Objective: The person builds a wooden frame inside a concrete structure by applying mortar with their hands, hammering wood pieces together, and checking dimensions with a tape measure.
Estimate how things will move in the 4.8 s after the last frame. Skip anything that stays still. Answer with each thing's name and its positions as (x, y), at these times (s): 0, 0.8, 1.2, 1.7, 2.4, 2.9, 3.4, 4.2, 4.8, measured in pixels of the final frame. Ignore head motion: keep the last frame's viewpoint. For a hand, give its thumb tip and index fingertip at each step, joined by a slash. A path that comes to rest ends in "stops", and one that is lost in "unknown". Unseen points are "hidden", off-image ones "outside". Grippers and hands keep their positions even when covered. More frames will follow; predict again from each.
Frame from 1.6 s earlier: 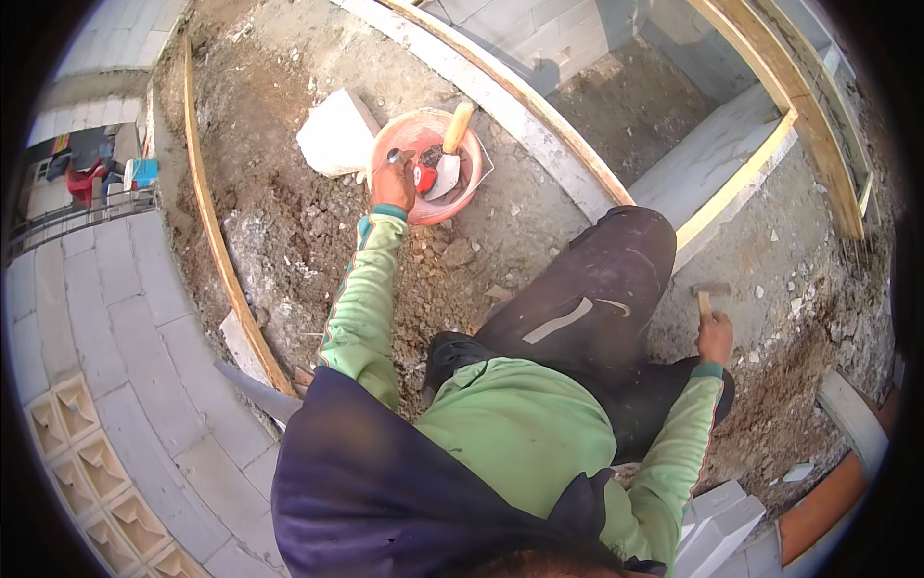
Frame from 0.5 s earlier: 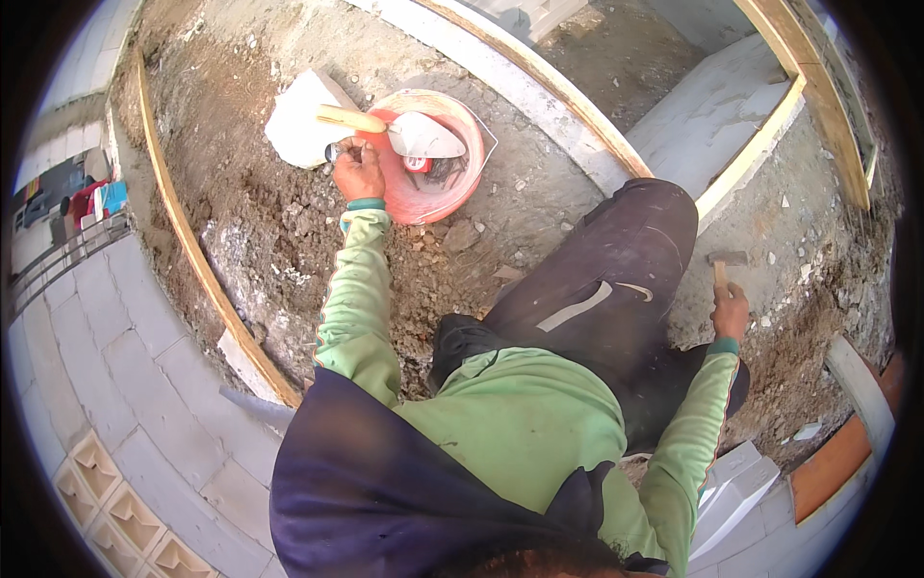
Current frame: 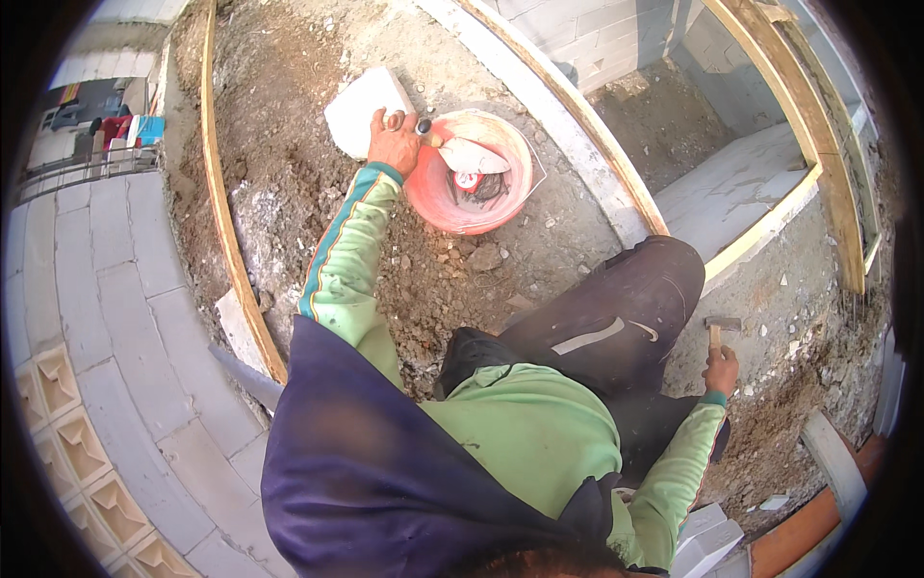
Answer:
wooden-handled trowel: (448, 147) (401, 205) stops
left hand: (406, 141)/(413, 129) (487, 196)/(490, 182) (456, 174)/(459, 165) (456, 194)/(464, 170) (483, 162)/(465, 156) (469, 157)/(462, 154) (432, 157)/(433, 159) (436, 162)/(433, 164) (524, 162)/(523, 163)

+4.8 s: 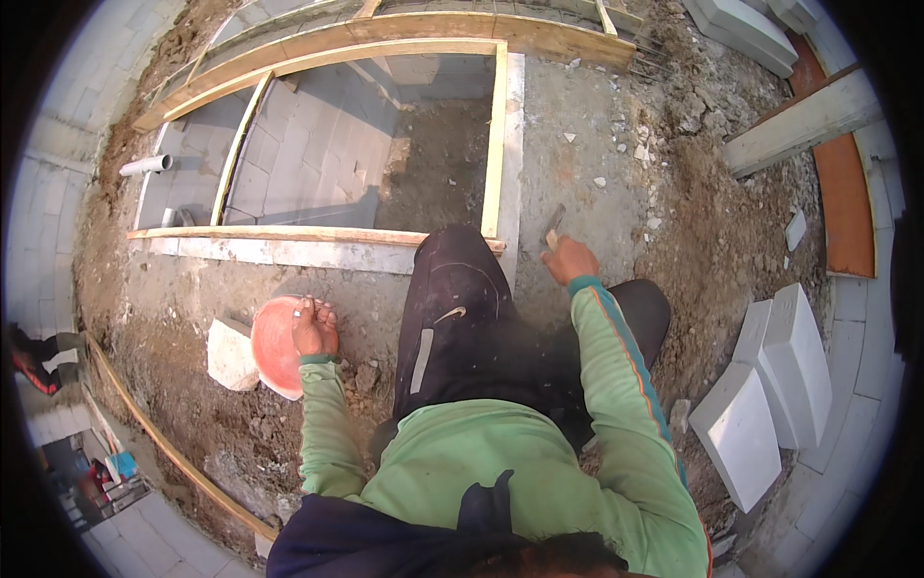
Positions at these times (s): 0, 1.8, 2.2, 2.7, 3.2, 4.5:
wooden-handled hatchet hammer: (552, 238) (565, 240) (716, 386) (725, 203) (671, 31) (463, 280)
left hand: (307, 301)/(309, 301) (347, 405)/(351, 405) (275, 547)/(282, 555) (394, 575)/(398, 574) (576, 461)/(578, 461) (485, 261)/(487, 260)
right hand: (546, 255)/(562, 248) (575, 253)/(578, 248) (727, 398)/(721, 393) (785, 299)/(784, 304) (706, 29)/(685, 29) (454, 242)/(448, 263)

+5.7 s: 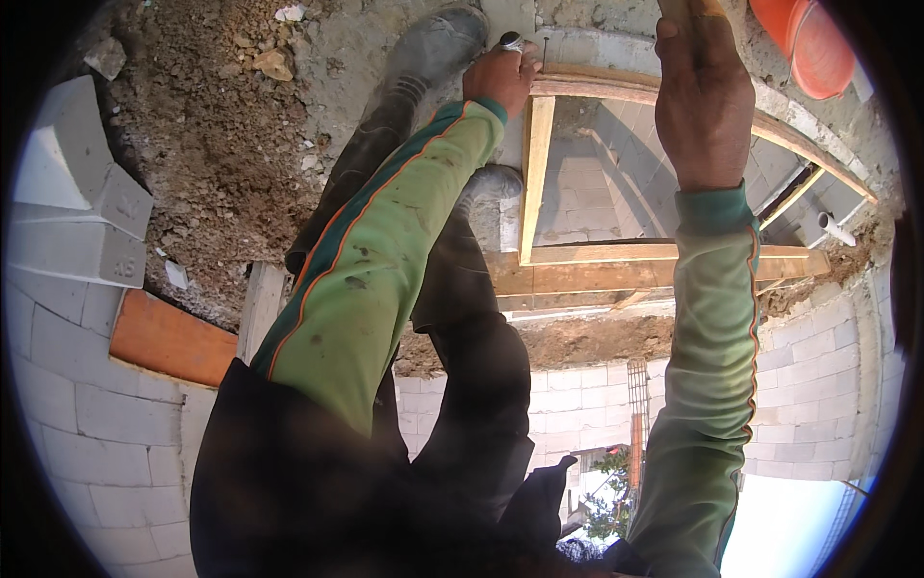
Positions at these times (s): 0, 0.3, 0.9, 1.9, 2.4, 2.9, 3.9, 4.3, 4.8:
wooden-handled hatchet hammer: (696, 7) (597, 27) (647, 32) hidden hidden outside (652, 93) (628, 127) (614, 268)
left hand: (539, 69)/(527, 58) (565, 142)/(518, 131) (553, 122)/(522, 128) (554, 125)/(525, 129) (557, 125)/(529, 127) (558, 125)/(529, 129) (555, 123)/(527, 124) (552, 124)/(522, 122) (543, 123)/(515, 123)
right hand: (680, 22)/outside (626, 83)/(629, 53) (647, 61)/(652, 27) (701, 8)/outside (743, 26)/(750, 16) (734, 53)/(746, 32) unknown

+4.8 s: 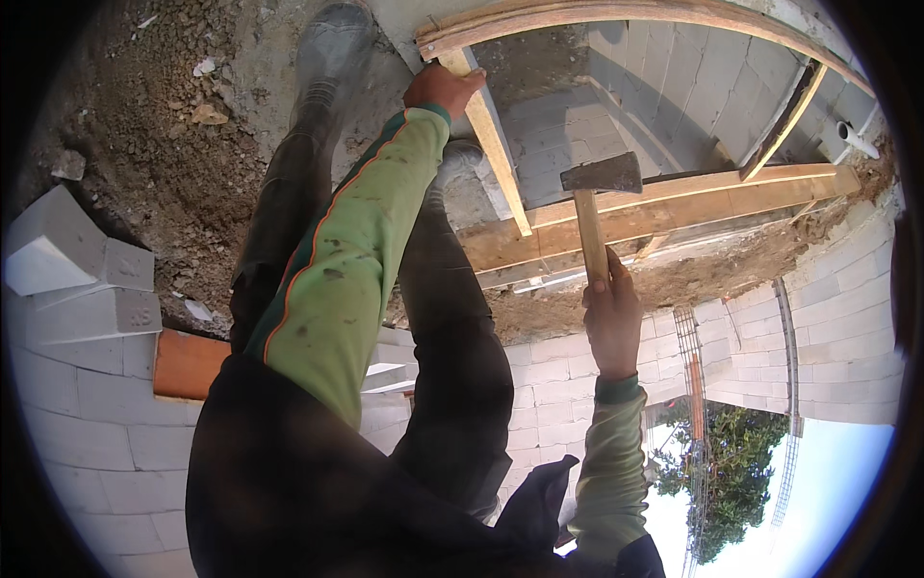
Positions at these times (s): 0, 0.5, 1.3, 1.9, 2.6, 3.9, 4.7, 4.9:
wooden-handled hatchet hammer: (588, 217) (594, 151) outside outside outside outside (379, 27) (397, 53)
left hand: (484, 75)/(459, 84) (478, 71)/(450, 80) (470, 50)/(423, 47) (466, 43)/(417, 34) (546, 322)/(502, 313) outside (212, 47)/(318, 7) (215, 51)/(329, 8)
right hand: (599, 271)/(604, 244) (602, 218)/(605, 190) (531, 17)/outside outside outside (433, 14)/outside (393, 61)/(418, 48) (413, 82)/(436, 67)

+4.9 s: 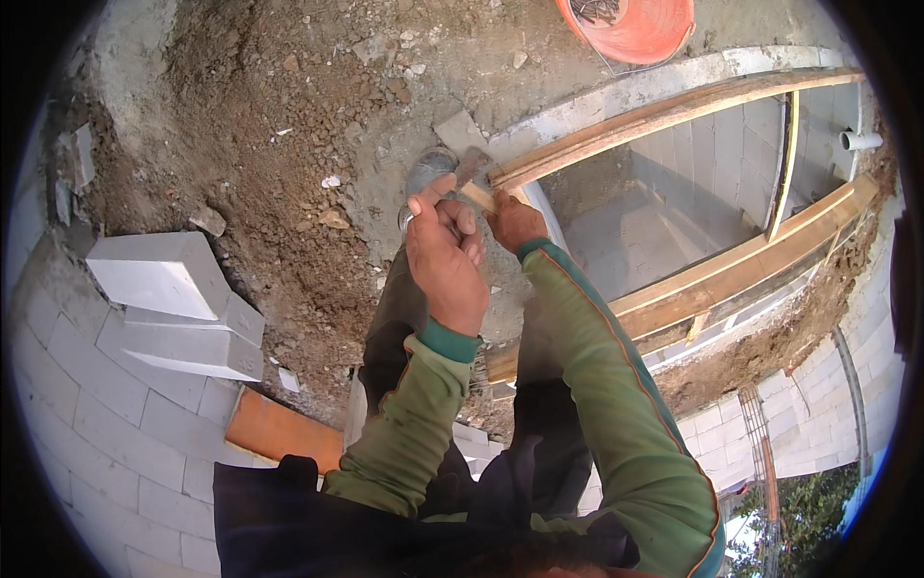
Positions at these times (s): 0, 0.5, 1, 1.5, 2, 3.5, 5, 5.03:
wooden-handled hatchet hammer: (476, 192) (482, 195) (488, 200) (479, 194) (470, 193) (508, 161) (511, 66) (522, 41)
left hand: (408, 201)/(453, 183) (435, 211)/(477, 199) (455, 217)/(493, 209) (476, 224)/(507, 218) (468, 238)/(499, 229) (589, 274)/(567, 280) (629, 300)/(602, 268) (629, 301)/(602, 266)
right hand: (489, 214)/(504, 202) (496, 216)/(508, 204) (499, 227)/(515, 217) (480, 222)/(499, 223) (476, 224)/(490, 215) (535, 183)/(533, 167) (527, 126)/(528, 84) (531, 117)/(536, 72)

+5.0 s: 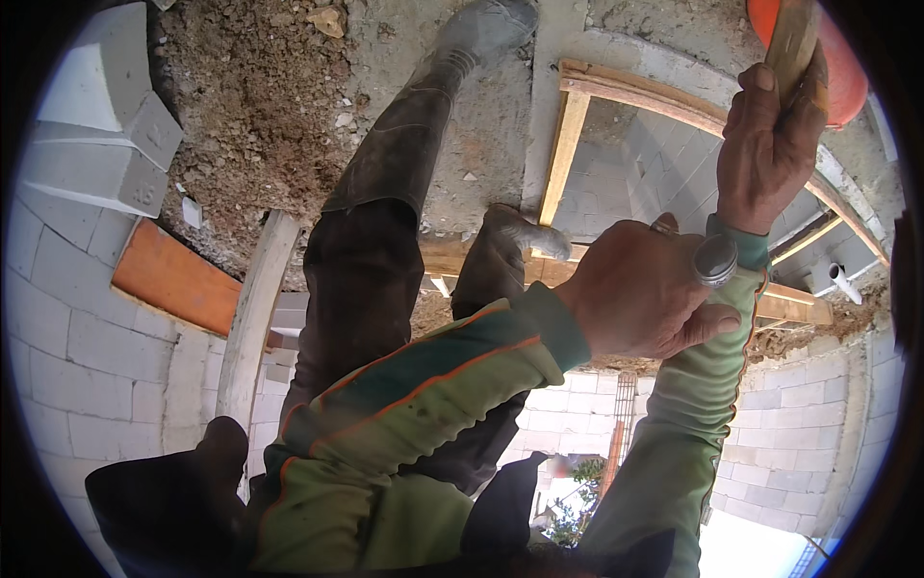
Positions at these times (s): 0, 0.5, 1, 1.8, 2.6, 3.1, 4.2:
wooden-handled hatchet hammer: (793, 29) (856, 112) (624, 86) (613, 77) (535, 200) (530, 185) (459, 263)
left hand: (725, 334)/(713, 275) (717, 343)/(701, 286) (707, 362)/(716, 301) (695, 355)/(704, 306) (638, 248)/(643, 232) (565, 218)/(570, 208) (501, 259)/(502, 249)
right hand: (741, 76)/(773, 53) (728, 100)/(757, 74) (663, 126)/(670, 89) (637, 130)/(644, 88) (512, 222)/(530, 215) (497, 204)/(514, 194) (437, 275)/(444, 264)

